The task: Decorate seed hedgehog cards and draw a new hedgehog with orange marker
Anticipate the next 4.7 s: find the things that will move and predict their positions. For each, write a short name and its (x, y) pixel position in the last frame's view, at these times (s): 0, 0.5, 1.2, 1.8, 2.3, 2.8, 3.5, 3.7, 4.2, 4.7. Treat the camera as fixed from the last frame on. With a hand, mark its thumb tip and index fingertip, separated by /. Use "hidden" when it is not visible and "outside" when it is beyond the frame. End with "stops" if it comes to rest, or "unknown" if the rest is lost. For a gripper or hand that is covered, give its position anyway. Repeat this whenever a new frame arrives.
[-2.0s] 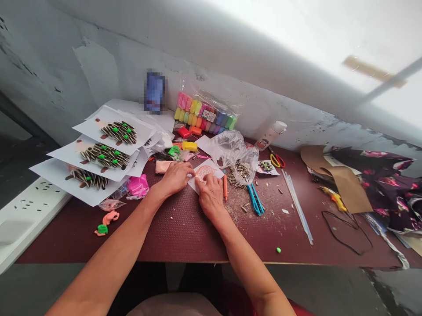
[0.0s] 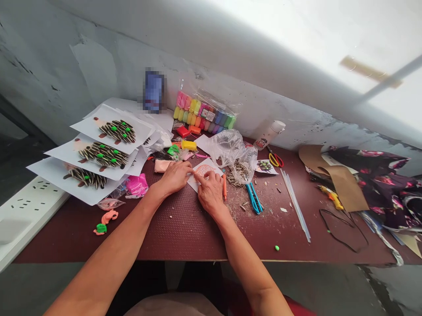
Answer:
right hand: (200, 182)/(194, 174) (198, 179)/(194, 174) (201, 184)/(195, 177) (205, 187)/(197, 179) (205, 189)/(197, 182) (205, 189)/(197, 182) (201, 182)/(193, 177) (203, 178)/(194, 171) stops

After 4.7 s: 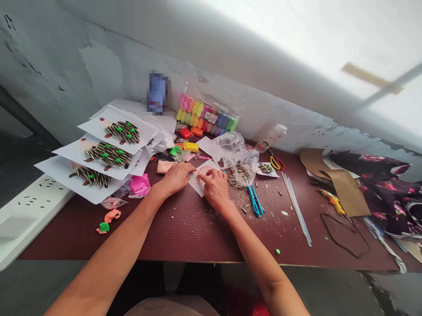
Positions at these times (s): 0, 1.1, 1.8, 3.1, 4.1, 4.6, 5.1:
white card with orange hedgehog drawing: (206, 174) (206, 174) (206, 174) (205, 179) stops
small piece of peach clay: (198, 176) (198, 176) (199, 178) (190, 182) stops
right hand: (205, 180)/(197, 175) (204, 180)/(196, 176) (206, 183)/(197, 177) (213, 168)/(212, 164) (204, 175)/(198, 173) (215, 171)/(212, 169) (222, 169)/(216, 165)

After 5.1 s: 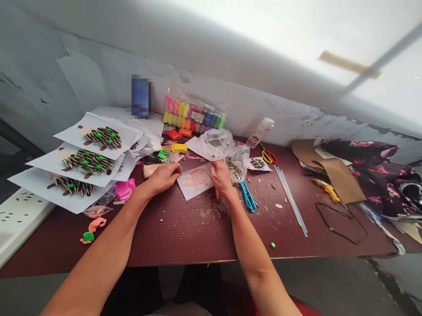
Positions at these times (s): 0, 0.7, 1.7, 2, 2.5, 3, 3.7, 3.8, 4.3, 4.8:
white card with orange hedgehog drawing: (197, 181) (191, 184) (190, 185) stops
packet of peach clay: (151, 170) (145, 170) hidden hidden (174, 157) (174, 157) (173, 157) (165, 157) stops
left hand: (177, 174)/(180, 175) (172, 173)/(176, 175) (167, 173)/(167, 166) (158, 170)/(167, 167) (174, 164)/(180, 160) (172, 161)/(175, 164) (170, 161)/(176, 161) (173, 166)/(177, 166) (174, 174)/(178, 175) (175, 174)/(178, 175)
right hand: (213, 166)/(207, 164) (204, 173)/(200, 168) (203, 177)/(199, 178) (191, 179)/(188, 179) (193, 180)/(183, 178) (191, 181)/(184, 180) (190, 181)/(183, 182) (191, 181)/(183, 182) (195, 179)/(185, 172) (196, 179)/(186, 173)

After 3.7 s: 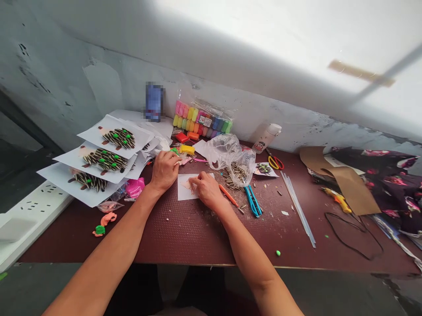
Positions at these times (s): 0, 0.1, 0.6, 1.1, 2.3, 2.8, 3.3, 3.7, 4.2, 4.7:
packet of peach clay: (181, 159) (172, 158) stops
left hand: (178, 163)/(183, 162) (180, 167)/(184, 168) (181, 175)/(184, 177) stops
right hand: (196, 183)/(189, 183) (196, 183)/(189, 183) (201, 181)/(191, 174) (201, 181)/(192, 175) (195, 184)/(189, 185) (197, 184)/(189, 178) (198, 184)/(189, 180) (197, 185)/(190, 189) (198, 186)/(188, 185) (196, 186)/(188, 179)

